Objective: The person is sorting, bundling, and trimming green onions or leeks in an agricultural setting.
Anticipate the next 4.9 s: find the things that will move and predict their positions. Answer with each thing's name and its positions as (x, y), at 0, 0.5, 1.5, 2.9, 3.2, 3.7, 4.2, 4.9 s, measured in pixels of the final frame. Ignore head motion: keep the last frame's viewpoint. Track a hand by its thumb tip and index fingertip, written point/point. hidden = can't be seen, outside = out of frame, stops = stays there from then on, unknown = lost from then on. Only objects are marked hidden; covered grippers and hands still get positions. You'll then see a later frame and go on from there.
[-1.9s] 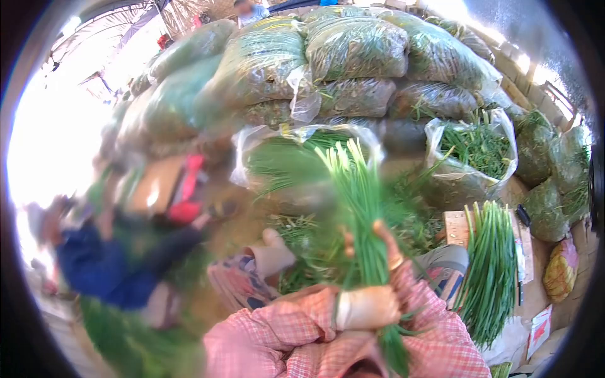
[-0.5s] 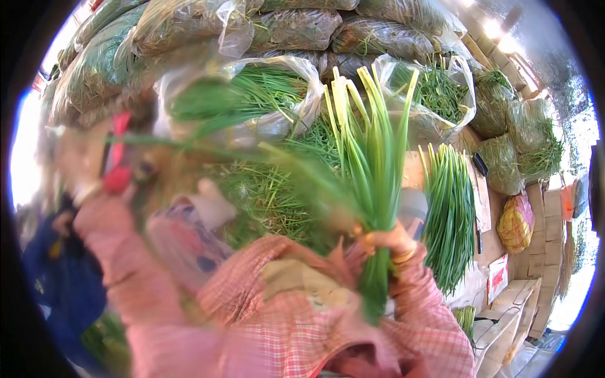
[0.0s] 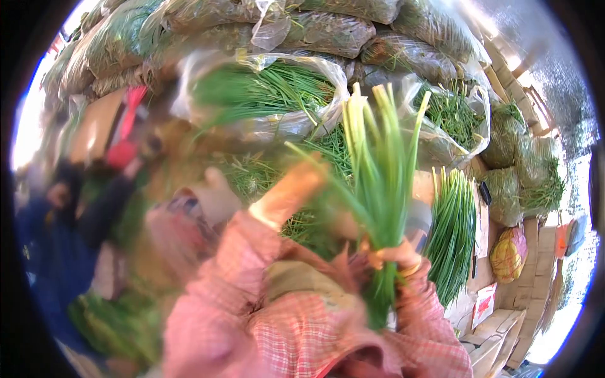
handful of green onions: (383, 203) (322, 209) (354, 243) (255, 119) (245, 118) (256, 123) (275, 113) (251, 99)
left hand: (305, 176)/(320, 156) (314, 157)/(330, 147) (332, 176)/(347, 165) (122, 111)/(134, 119) (133, 130)/(144, 134) (135, 131)/(147, 134) (153, 152)/(161, 146) (98, 65)/(113, 54)
right hand: (381, 255)/(366, 235) (364, 248)/(357, 227) (308, 183)/(299, 164) (287, 185)/(283, 197) (294, 277)/(292, 267) (262, 151)/(285, 144) (197, 310)/(199, 305) (341, 261)/(389, 152)

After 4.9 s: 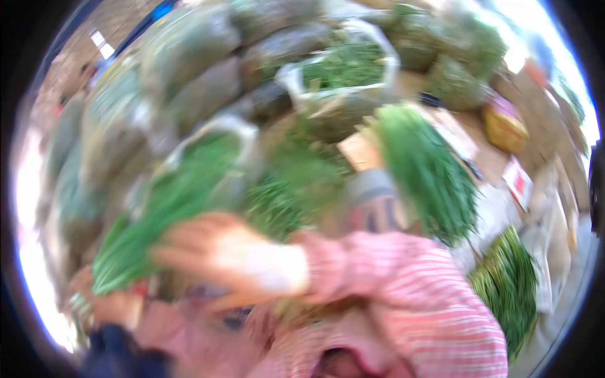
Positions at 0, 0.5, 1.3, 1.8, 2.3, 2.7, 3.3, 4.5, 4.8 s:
handful of green onions: (156, 227) (391, 51) hidden hidden hidden hidden hidden hidden hidden
large bundle of green onions: (425, 170) (425, 170) (408, 147) (405, 150) (403, 164) (404, 157) (399, 161) (405, 145) (406, 148)
left hand: (75, 277)/(77, 265) (362, 12)/outside (397, 135)/(383, 131) (412, 146)/(387, 142) (372, 136)/(365, 133) (375, 154)/(368, 149) (362, 167)/(357, 167) (400, 135)/(402, 136) (405, 133)/(403, 137)
right hand: (215, 307)/(160, 249) (410, 93)/(402, 27) (404, 138)/(419, 120) (415, 136)/(416, 138) (432, 158)/(430, 157) (431, 132)/(434, 135) (423, 129)/(424, 133) (405, 135)/(409, 135) (407, 137)/(409, 138)

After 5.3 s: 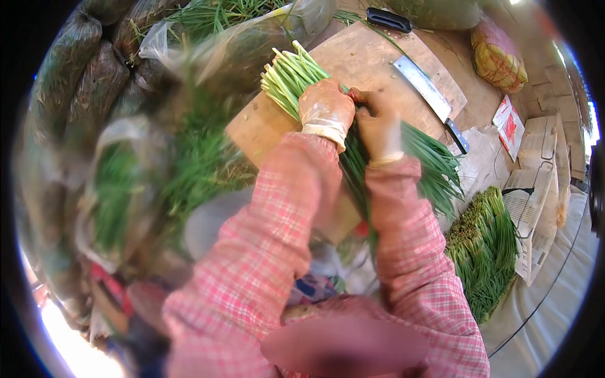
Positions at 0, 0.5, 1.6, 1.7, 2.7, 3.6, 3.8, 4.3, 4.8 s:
large bundle of green onions: (352, 132) (353, 129) (377, 148) (366, 154) (381, 49) (382, 145) (359, 153) (363, 151) (358, 136)
red tying string: (350, 94) (347, 91) hidden hidden hidden hidden (317, 150) (317, 166) (317, 152)
left hand: (343, 97)/(338, 98) (344, 98)/(340, 99) (392, 123)/(366, 103) (377, 134)/(353, 121) (325, 194)/(327, 149) (376, 90)/(367, 78) (258, 80)/(251, 43) (296, 179)/(314, 134) (295, 158)/(310, 119)
right hand: (358, 97)/(355, 93) (350, 94)/(351, 93) (340, 165)/(318, 153) (344, 167)/(316, 151) (316, 212)/(357, 107) (392, 161)/(372, 150) (354, 221)/(355, 204) (303, 198)/(321, 190) (327, 180)/(328, 180)

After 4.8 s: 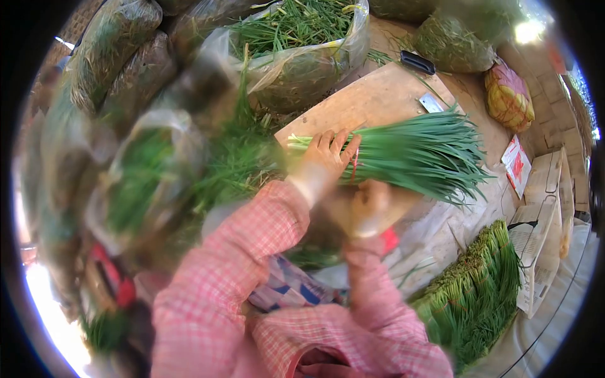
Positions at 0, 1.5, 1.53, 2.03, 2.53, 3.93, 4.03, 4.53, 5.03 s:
large bundle of green onions: (389, 154) (389, 147) (390, 147) (381, 147) (379, 148) (477, 2) (458, 72) (347, 148) (336, 146)
cleaver with black handle: (432, 104) hidden hidden hidden hidden (453, 123) (456, 128) (473, 195) (437, 189)
red tying string: (355, 163) hidden hidden (354, 184) hidden (370, 29) (385, 57) (376, 119) (370, 146)
left hand: (336, 167)/(356, 134) (343, 162)/(348, 133) (344, 162)/(348, 133) (345, 144)/(343, 137) (351, 147)/(353, 128) (468, 68)/outside (420, 113)/(438, 34) (394, 179)/(425, 136) (405, 179)/(403, 159)
right hand: (361, 188)/(363, 187) (352, 162)/(354, 159) (352, 161)/(353, 160) (354, 210)/(351, 208) (349, 208)/(345, 208) (459, 154)/(467, 138) (458, 151)/(464, 136) (451, 228)/(464, 219) (422, 232)/(424, 228)

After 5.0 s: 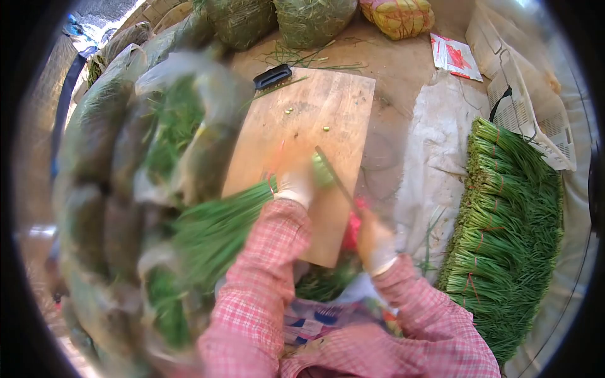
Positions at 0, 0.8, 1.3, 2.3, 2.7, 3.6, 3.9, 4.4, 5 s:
large bundle of green onions: (246, 210) (250, 208) (251, 212) (112, 255) (188, 290) (508, 342) (492, 337) hidden hidden
cleaver with black handle: (338, 181) (327, 169) (328, 173) (330, 84) stops
red tying string: (272, 187) (272, 186) (272, 192) (77, 202) (194, 310) hidden hidden hidden hidden
left hand: (321, 186)/(307, 173) (309, 177)/(307, 174) (314, 184)/(308, 175) (120, 267)/(84, 233) (230, 356)/(242, 366) (390, 289)/(427, 272) (360, 321)/(404, 297) (234, 304)/(221, 282) (235, 350)/(211, 338)
right hand: (362, 223)/(361, 218) (343, 195)/(345, 192) (342, 201)/(346, 201) (292, 241)/(284, 231) (265, 285)/(219, 303) (498, 340)/(499, 347) (473, 336)/(478, 341) (451, 264)/(450, 264) (355, 230)/(354, 225)

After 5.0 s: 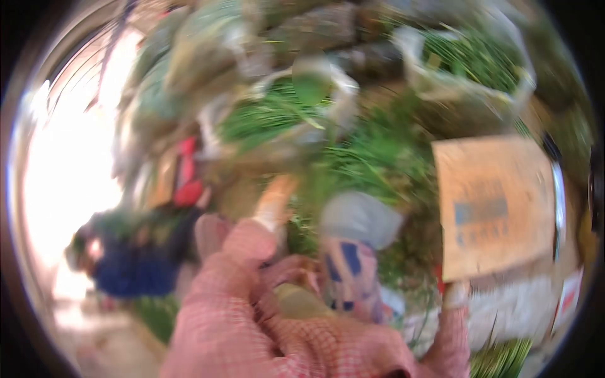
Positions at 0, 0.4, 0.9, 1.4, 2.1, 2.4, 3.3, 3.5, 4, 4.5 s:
red tying string: hidden hidden (463, 223) (444, 154) stops
bunch of untrimmed green onions: hidden hidden hidden hidden (267, 125) (266, 121) (261, 118) (241, 123) (252, 141) (255, 160)
left hand: (291, 210)/(296, 180) (286, 205)/(291, 180) (303, 149)/(301, 145) (303, 113)/(309, 118) (284, 131)/(290, 139) (281, 126)/(288, 127) (259, 129)/(271, 117) (251, 140)/(266, 127) (273, 165)/(281, 163) (253, 195)/(258, 188)
right hand: (456, 280)/(459, 276) (454, 282)/(458, 277) (484, 214)/(482, 213) (431, 113)/(429, 90) (330, 117)/(326, 96) (328, 93)/(328, 83) (303, 89)/(306, 91) (321, 86)/(323, 88) (254, 161)/(269, 141) (266, 190)/(268, 170)

